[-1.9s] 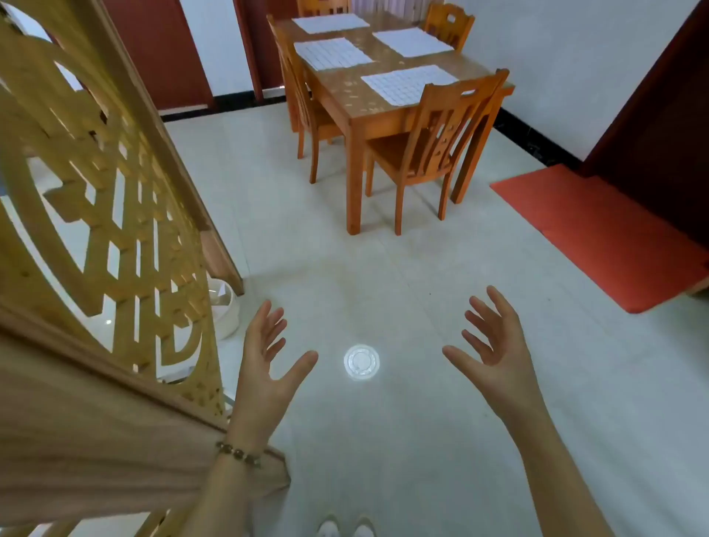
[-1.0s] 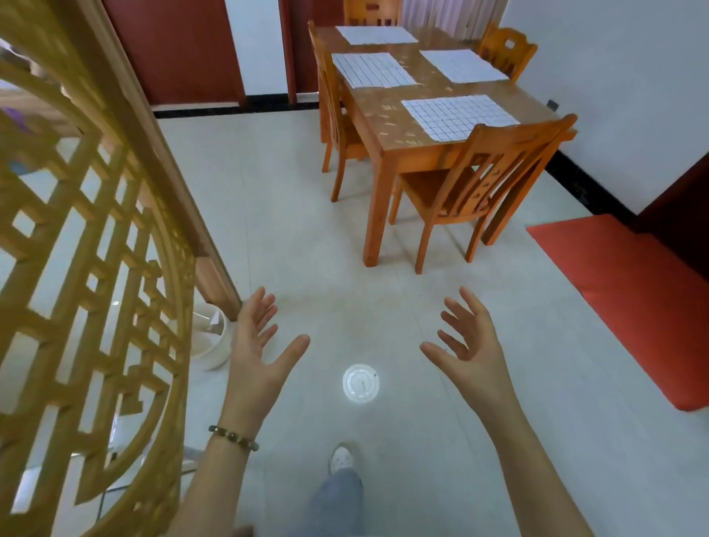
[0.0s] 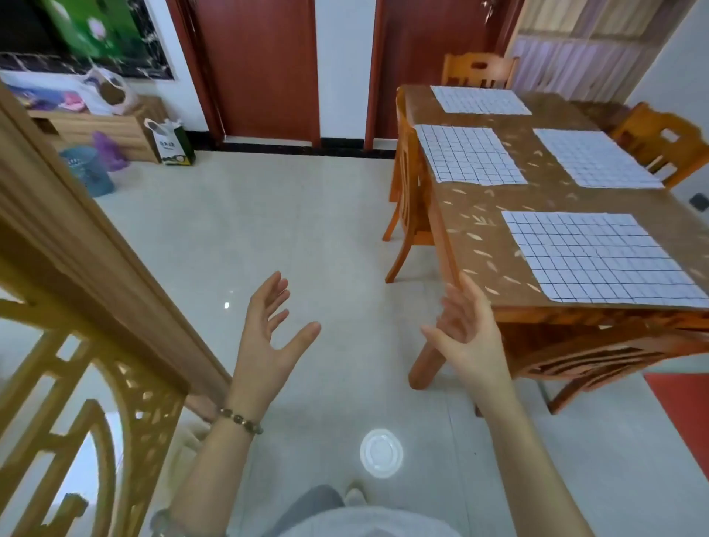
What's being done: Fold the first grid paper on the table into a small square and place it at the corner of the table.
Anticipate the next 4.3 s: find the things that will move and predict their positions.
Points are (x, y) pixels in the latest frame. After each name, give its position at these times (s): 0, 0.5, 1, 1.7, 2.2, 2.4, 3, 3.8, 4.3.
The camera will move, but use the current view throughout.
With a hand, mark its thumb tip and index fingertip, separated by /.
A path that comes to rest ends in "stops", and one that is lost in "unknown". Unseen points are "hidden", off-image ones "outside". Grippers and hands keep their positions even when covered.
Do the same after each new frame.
left hand: (321, 322)/(283, 273) (306, 185)/(281, 162) (306, 109)/(293, 92) (367, 49)/(362, 37) (407, 52)/(413, 36) (411, 45)/(424, 35) (424, 63)/(440, 54) (473, 112)/(485, 112) (481, 147)/(491, 149)
right hand: (421, 328)/(457, 273) (368, 198)/(390, 166) (351, 117)/(372, 92) (388, 68)/(407, 54) (416, 61)/(439, 49) (421, 60)/(445, 51) (428, 73)/(450, 63) (483, 117)/(496, 118) (485, 152)/(494, 159)

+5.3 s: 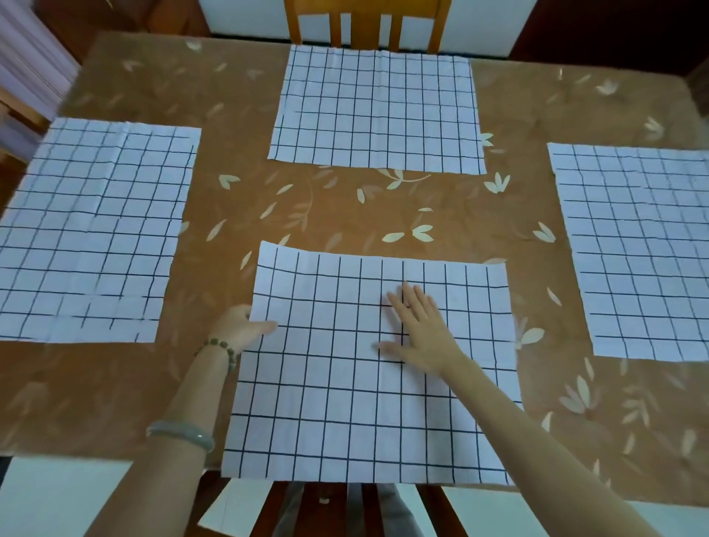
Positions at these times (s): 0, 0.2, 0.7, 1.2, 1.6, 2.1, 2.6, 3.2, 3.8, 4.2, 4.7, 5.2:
white grid paper: (377, 363) (377, 366) (362, 368) (383, 383) (419, 380) (430, 369) (427, 369) stops
left hand: (278, 320)/(263, 318) (262, 327)/(253, 337) (244, 305)/(235, 313) (319, 297)/(316, 289) (444, 317)/(442, 302) (398, 321)/(384, 283) (395, 325)/(378, 285) (390, 330)/(372, 291) (391, 334)/(368, 291) (415, 299)/(385, 256) (374, 293)/(349, 253) (406, 411)/(385, 351)
right hand: (378, 344)/(394, 288) (393, 390)/(400, 319) (362, 379)/(362, 337) (375, 364)/(384, 319) (455, 296)/(436, 309) (485, 325)/(492, 336) (482, 326)/(488, 316) (413, 319)/(418, 295) (407, 298)/(411, 275) (440, 298)/(449, 271) (440, 297)/(448, 270) (407, 367)/(412, 338)

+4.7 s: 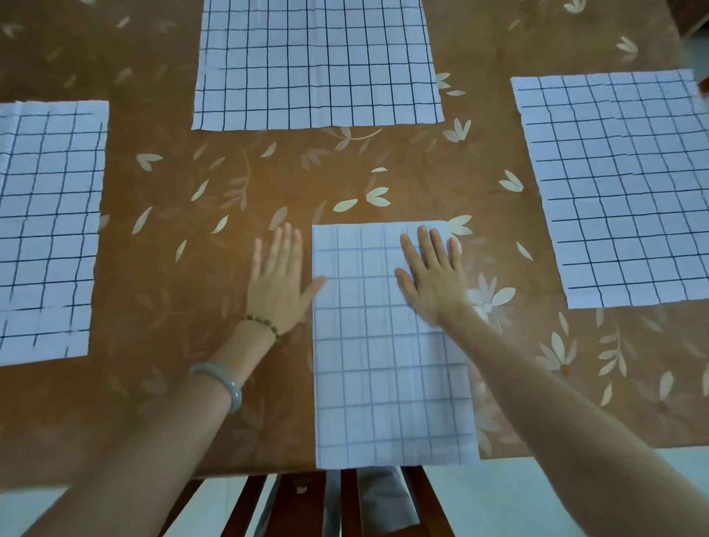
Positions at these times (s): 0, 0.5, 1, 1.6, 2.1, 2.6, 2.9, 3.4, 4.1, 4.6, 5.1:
white grid paper: (391, 340) (391, 340) (391, 340) (391, 340) (390, 339) (390, 339) (385, 331) (359, 290) (359, 327) stops
left hand: (325, 272)/(294, 230) (373, 393)/(348, 332) (371, 445)/(354, 359) (351, 386)/(331, 334) (340, 319)/(306, 305) (336, 241)/(336, 246) (336, 232)/(330, 242) (288, 214)/(288, 214) (286, 360)/(293, 357) (288, 385)/(288, 378) (290, 381)/(290, 374)
right hand: (401, 267)/(409, 235) (371, 347)/(376, 315) (377, 401)/(389, 350) (438, 379)/(435, 364) (439, 342)/(435, 333) (433, 333)/(431, 328) (431, 261)/(444, 230) (427, 206)/(443, 212) (432, 329)/(427, 328) (427, 352)/(418, 347) (430, 354)/(416, 346)

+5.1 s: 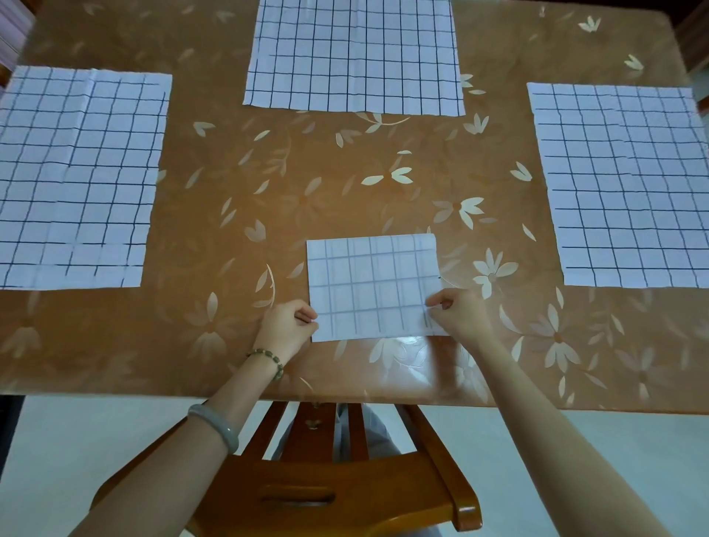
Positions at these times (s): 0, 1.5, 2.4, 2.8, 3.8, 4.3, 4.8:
white grid paper: (376, 288) (376, 290) (375, 291) (375, 291) (375, 294) (363, 260) (371, 260)
left hand: (315, 324)/(315, 317) (320, 313)/(316, 310) (354, 280)/(346, 249) (350, 281)/(341, 250) (329, 263)/(325, 259) (334, 282)/(331, 264) (326, 254)/(331, 247)
right hand: (439, 311)/(427, 304) (435, 318)/(431, 318) (400, 263)/(415, 239) (351, 266)/(358, 247) (411, 262)/(402, 231) (382, 225)/(406, 235) (408, 230)/(412, 237)

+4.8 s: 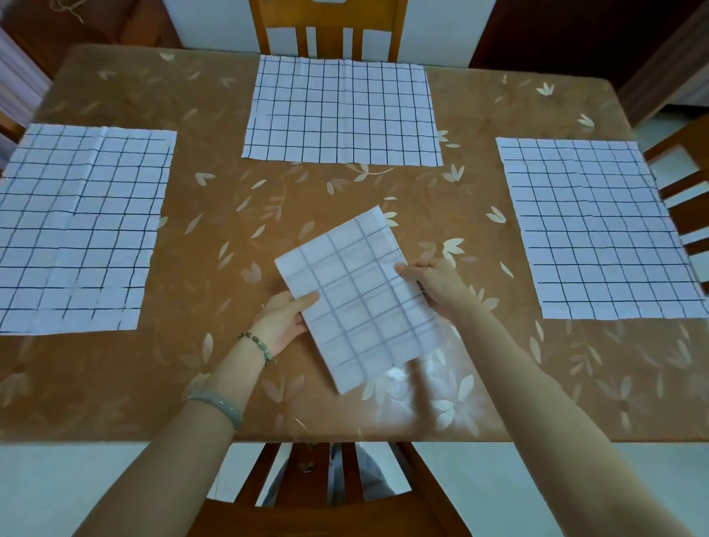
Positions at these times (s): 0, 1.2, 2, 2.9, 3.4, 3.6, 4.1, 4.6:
white grid paper: (361, 299) (349, 309) (343, 338) (343, 338) (343, 338) (343, 338) (340, 343) (346, 336)
left hand: (319, 294)/(324, 287) (299, 307)/(299, 303) (337, 344)/(334, 312) (328, 334)/(325, 304) (316, 336)/(294, 296) (307, 319)/(297, 288) (315, 320)/(306, 311) (310, 312)/(312, 306)
right hand: (395, 271)/(399, 278) (399, 305)/(401, 301) (384, 312)/(384, 291) (341, 326)/(350, 303) (388, 333)/(405, 304) (396, 323)/(395, 303) (383, 327)/(380, 313) (384, 342)/(376, 328)

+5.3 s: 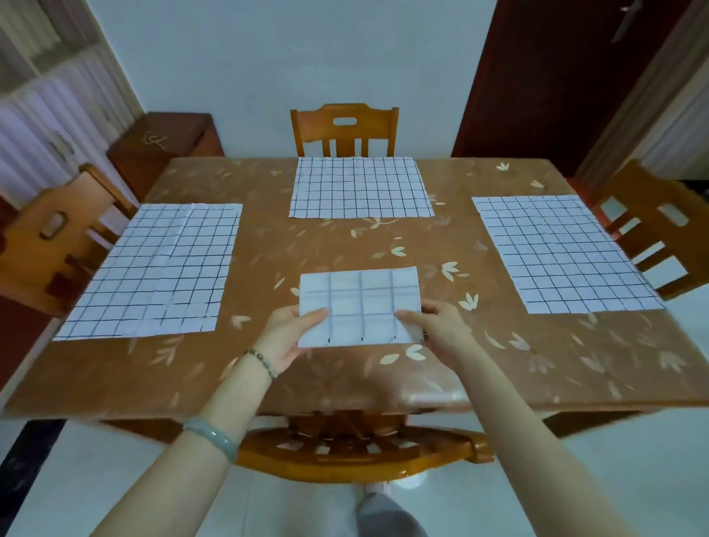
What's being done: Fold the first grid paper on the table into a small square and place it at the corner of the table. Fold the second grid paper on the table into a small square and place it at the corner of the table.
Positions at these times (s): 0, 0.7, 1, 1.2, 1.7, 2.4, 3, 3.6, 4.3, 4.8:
white grid paper: (360, 307) (509, 371) (683, 382) outside (706, 343) (658, 342) (660, 342) outside hidden hidden
left hand: (329, 313)/(330, 310) (465, 357)/(460, 356) (615, 372)/(625, 374) (677, 377)/(680, 379) (668, 338)/(668, 337) (632, 343)/(633, 343) (626, 343)/(595, 333) outside/(657, 263) unknown
right hand: (397, 316)/(395, 310) (558, 398)/(551, 390) outside outside outside (691, 349)/(706, 345) (696, 340)/(708, 335) outside outside outside

